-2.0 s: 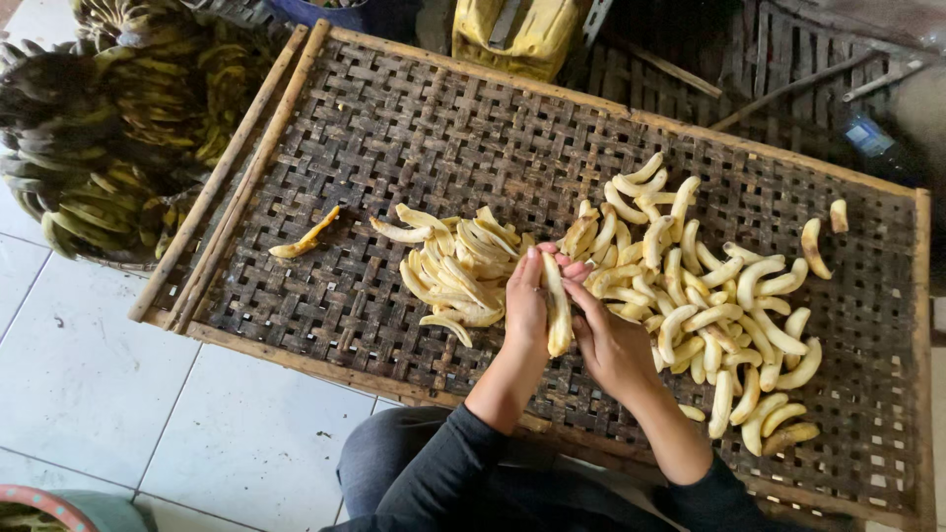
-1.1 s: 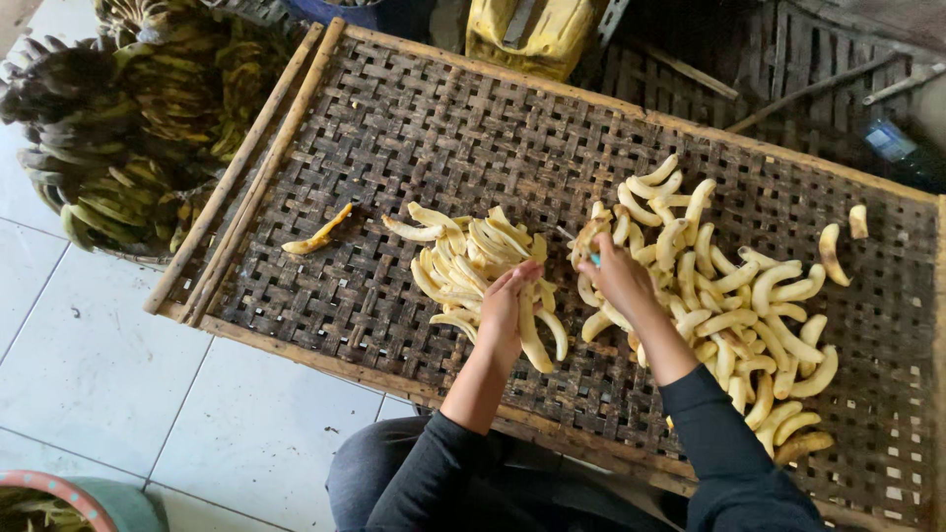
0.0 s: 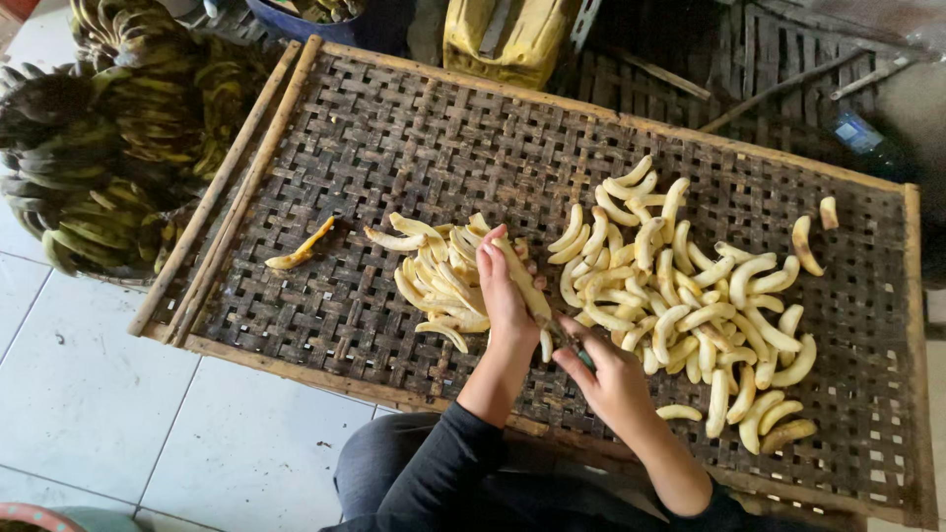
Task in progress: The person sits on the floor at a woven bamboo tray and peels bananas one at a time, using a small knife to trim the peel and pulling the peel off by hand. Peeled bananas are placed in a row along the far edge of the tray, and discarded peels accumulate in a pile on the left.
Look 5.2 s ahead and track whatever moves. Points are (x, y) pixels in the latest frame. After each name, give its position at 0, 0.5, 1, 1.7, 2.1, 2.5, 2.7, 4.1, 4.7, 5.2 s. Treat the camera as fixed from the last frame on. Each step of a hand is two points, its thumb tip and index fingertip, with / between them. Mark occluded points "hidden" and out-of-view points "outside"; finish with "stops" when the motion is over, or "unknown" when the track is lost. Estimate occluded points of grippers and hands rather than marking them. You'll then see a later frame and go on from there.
small knife with teal handle: (569, 343) (552, 341) (544, 311) (536, 278) (573, 208) (562, 211) (565, 230) (571, 350) (550, 330) hidden
peeled banana with brown spots: (522, 281) (530, 285) (542, 292) (548, 316) (522, 327) hidden hidden hidden hidden hidden
peeled banana: (569, 231) (569, 231) (569, 231) (569, 231) (563, 240) (558, 235) (545, 258) (534, 286) (531, 287) (548, 300)
left hand: (487, 243)/(503, 229) (498, 248)/(512, 230) (516, 254)/(535, 245) (533, 278)/(556, 266) (506, 276)/(502, 263) (516, 260)/(513, 245) (509, 243)/(513, 223) (498, 246)/(520, 234) (496, 250)/(516, 244) (522, 258)/(542, 256)
right hand: (561, 348)/(567, 327) (570, 357)/(564, 318) (566, 329)/(562, 289) (562, 291)/(567, 263) (554, 212)/(584, 214) (547, 209)/(572, 208) (537, 246)/(555, 247) (567, 362)/(581, 317) (566, 341)/(560, 306) (567, 319)/(560, 285)

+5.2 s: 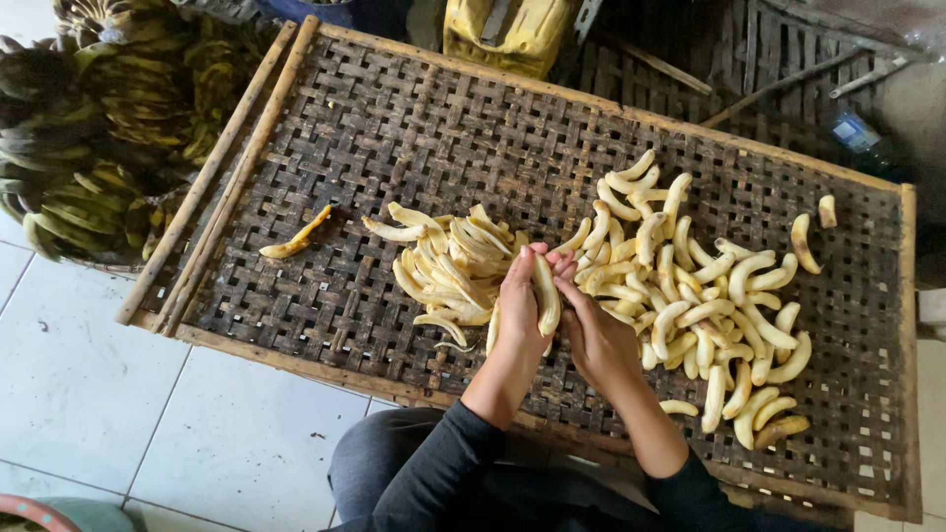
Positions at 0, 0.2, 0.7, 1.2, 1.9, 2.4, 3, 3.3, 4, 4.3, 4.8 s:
small knife with teal handle: hidden hidden hidden (603, 214) (563, 328) (554, 330) hidden hidden hidden hidden (566, 221)
peeled banana: (547, 294) (555, 300) (537, 292) (527, 298) hidden hidden hidden hidden hidden hidden hidden
peeled banana: (597, 228) (597, 228) (597, 228) (598, 232) (527, 281) (525, 287) (527, 283) (535, 289) (551, 306) (535, 267) (497, 273)
left hand: (521, 251)/(541, 249) (534, 259)/(551, 262) (518, 271)/(541, 260) (518, 275)/(502, 265) (482, 242)/(509, 227) (477, 241)/(504, 237) (493, 242)/(510, 246) (505, 242)/(519, 250) (531, 269)/(554, 264) (511, 261)/(535, 248) (467, 251)/(455, 257)
right hand: (566, 313)/(560, 279) (570, 307)/(567, 274) (558, 256)/(568, 224) (584, 205)/(607, 214) (570, 340)/(572, 305) (562, 348)/(555, 312) (558, 330)/(552, 295) (559, 321)/(554, 286) (563, 301)/(560, 270) (560, 231)/(571, 196) (558, 220)/(589, 197)

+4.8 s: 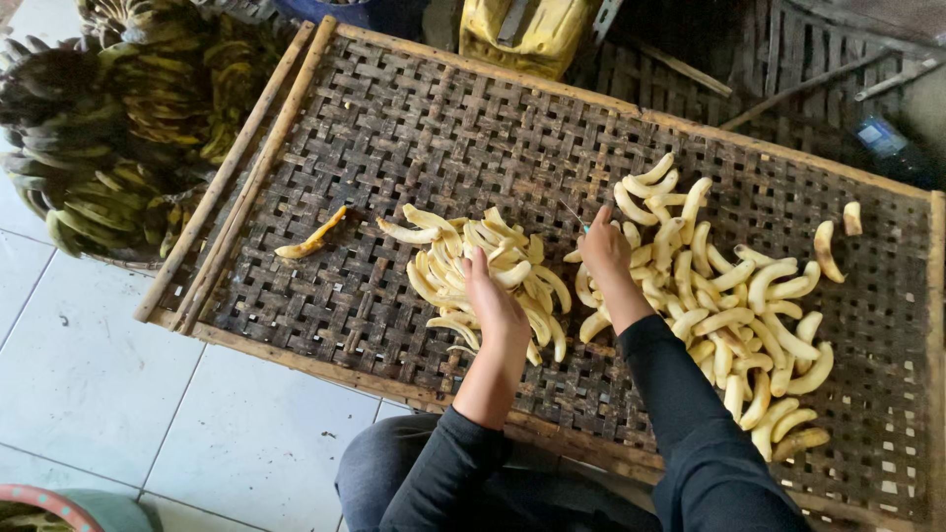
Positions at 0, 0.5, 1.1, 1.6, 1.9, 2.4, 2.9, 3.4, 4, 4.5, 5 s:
small knife with teal handle: (581, 225) (556, 247) (558, 328) (552, 297) (548, 281) (543, 256) (586, 248) (589, 256) (589, 191) (602, 254) (615, 316)
peeled banana: (582, 251) (544, 287) (532, 276) (541, 283) (549, 298) (545, 292) (532, 304) hidden hidden hidden hidden
short banana chunk: hidden hidden hidden hidden hidden hidden hidden hidden (459, 199) (327, 206) (327, 206)
left hand: (481, 253)/(468, 259) (510, 240)/(546, 219) (493, 234)/(517, 223) (509, 241)/(527, 242) (523, 252)/(541, 259) (520, 257)/(545, 239) (513, 260)/(509, 242) (518, 259)/(520, 243) (519, 261)/(521, 248) (524, 264)/(525, 254) (530, 262)/(538, 247)
right hand: (572, 223)/(605, 200) (544, 260)/(564, 224) (575, 344)/(571, 307) (569, 326)/(566, 289) (567, 312)/(564, 278) (558, 265)/(560, 229) (567, 264)/(603, 256) (575, 279)/(598, 264) (560, 210)/(571, 212) (580, 279)/(576, 247) (596, 291)/(579, 294)

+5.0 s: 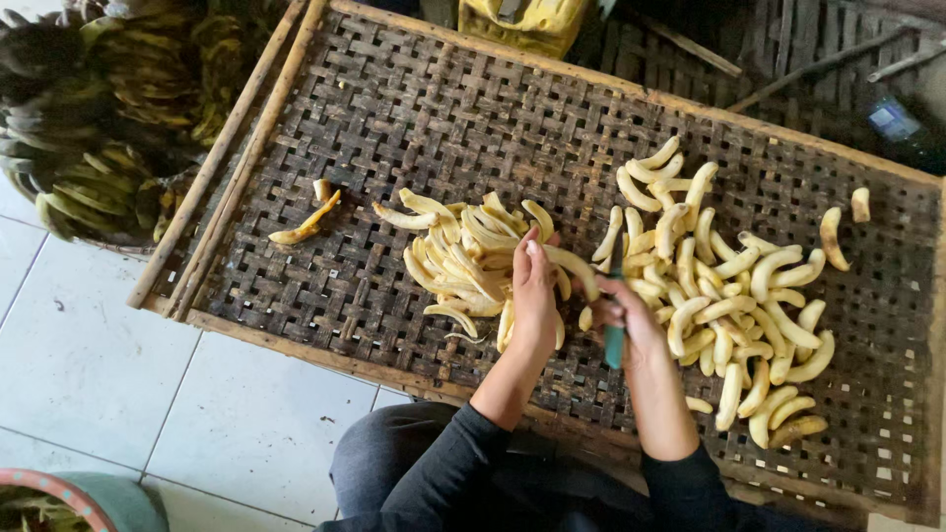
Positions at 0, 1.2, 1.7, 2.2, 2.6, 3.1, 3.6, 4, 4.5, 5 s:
small knife with teal handle: (615, 303) hidden hidden hidden hidden (723, 339) (739, 399) (697, 388) (647, 375) (621, 389)
curved peeled banana: (573, 266) (540, 287) (552, 288) (561, 305) (560, 306) (563, 316) (590, 352) (601, 360) (574, 360) (574, 360)
small peeled banana: (696, 403) (696, 403) (696, 403) (696, 403) (696, 403) (696, 403) (696, 403) (670, 401) (637, 368) (615, 354)
left hand: (530, 248)/(537, 232) (496, 246)/(517, 247) (523, 252)/(542, 254) (550, 271)/(565, 271) (560, 273)/(584, 263) (572, 327)/(578, 294) (587, 352)/(601, 321) (599, 364)/(617, 336) (606, 338)/(617, 321) (577, 312)/(597, 296)
right hand: (596, 277)/(579, 281) (572, 331)/(566, 295) (572, 312)/(564, 278) (580, 305)/(573, 278) (590, 285)/(606, 251) (727, 351)/(745, 327) (708, 376)/(721, 370) (662, 384)/(650, 358) (619, 364)/(619, 370) (633, 410)/(634, 371)

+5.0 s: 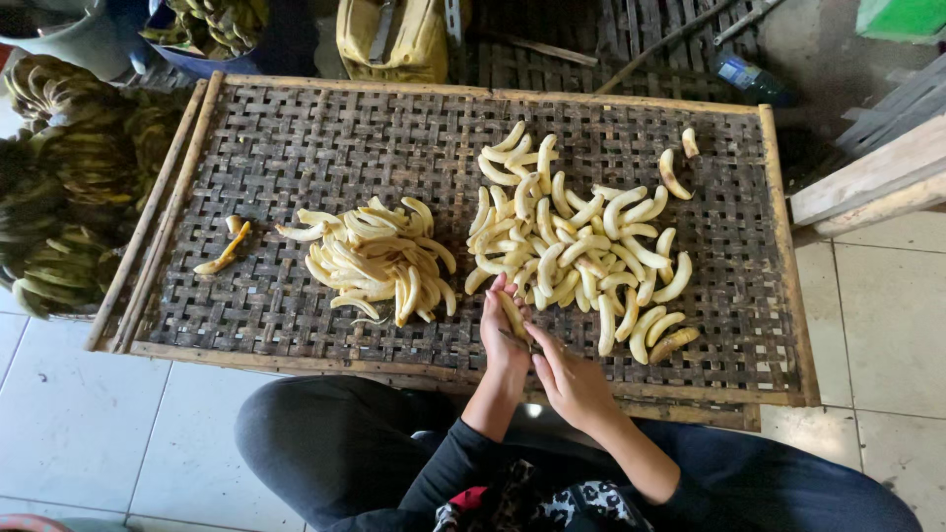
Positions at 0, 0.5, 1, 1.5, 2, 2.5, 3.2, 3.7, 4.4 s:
small knife with teal handle: (522, 343) (554, 332) (583, 322) (611, 314) (612, 313) (585, 324) (538, 343) hidden hidden
small peeled banana: (511, 313) (524, 320) (537, 339) (518, 323) (516, 356) hidden hidden hidden hidden
long peeled banana: (606, 324) (606, 324) (606, 324) (604, 327) (599, 325) (524, 312) (512, 307) (541, 327) (544, 341)
left hand: (486, 289)/(503, 271) (501, 293)/(514, 283) (526, 317)/(540, 305) (514, 309)/(525, 296) (498, 306)/(503, 293) (492, 284)/(508, 275) (475, 278)/(486, 270) (513, 291)/(530, 287) (536, 324)/(555, 310)
right hand: (536, 358)/(530, 324) (545, 354)/(537, 317) (547, 338)/(541, 312) (585, 305)/(619, 290) (582, 316)/(604, 323) (555, 349)/(555, 318) (549, 356)/(543, 322) (557, 343)/(551, 308) (586, 314)/(600, 294)

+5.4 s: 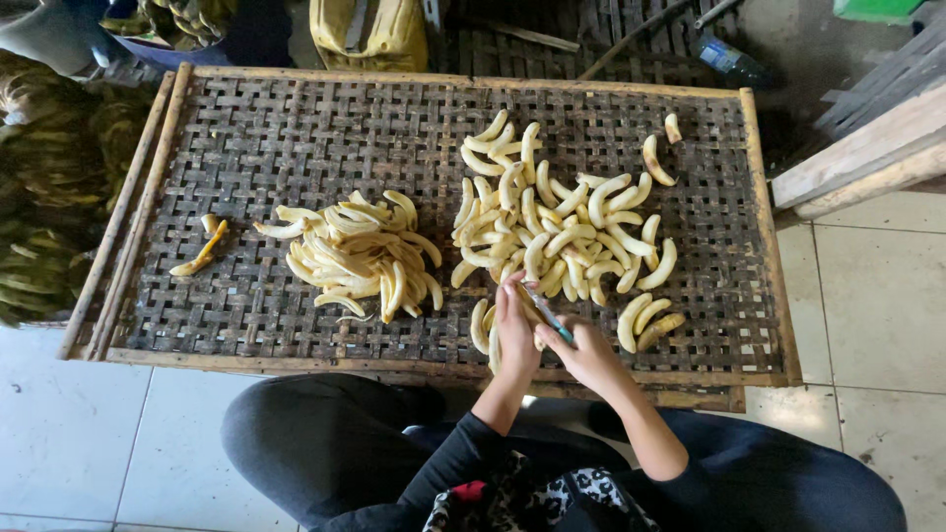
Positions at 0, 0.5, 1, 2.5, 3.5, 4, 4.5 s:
small knife with teal handle: (550, 321) (516, 335) (507, 333) (601, 294) (637, 307) (561, 333) (519, 340)
peeled banana with brown tip: (528, 307) (490, 301) (495, 305) (532, 325) hidden hidden hidden
curved peeled banana: (628, 321) (628, 321) (628, 321) (628, 321) (603, 308) (519, 314) (484, 296)
left hand: (508, 285)/(522, 272) (445, 273)/(462, 275) (463, 274)/(475, 276) (526, 310)/(541, 296) (526, 320)/(507, 291) (488, 282)/(510, 265) (447, 272)/(459, 259)
right hand: (539, 328)/(544, 329) (529, 348)/(520, 312) (526, 347)/(518, 311) (590, 296)/(613, 268) (616, 311)/(638, 288) (544, 337)/(549, 308) (536, 354)/(526, 321)

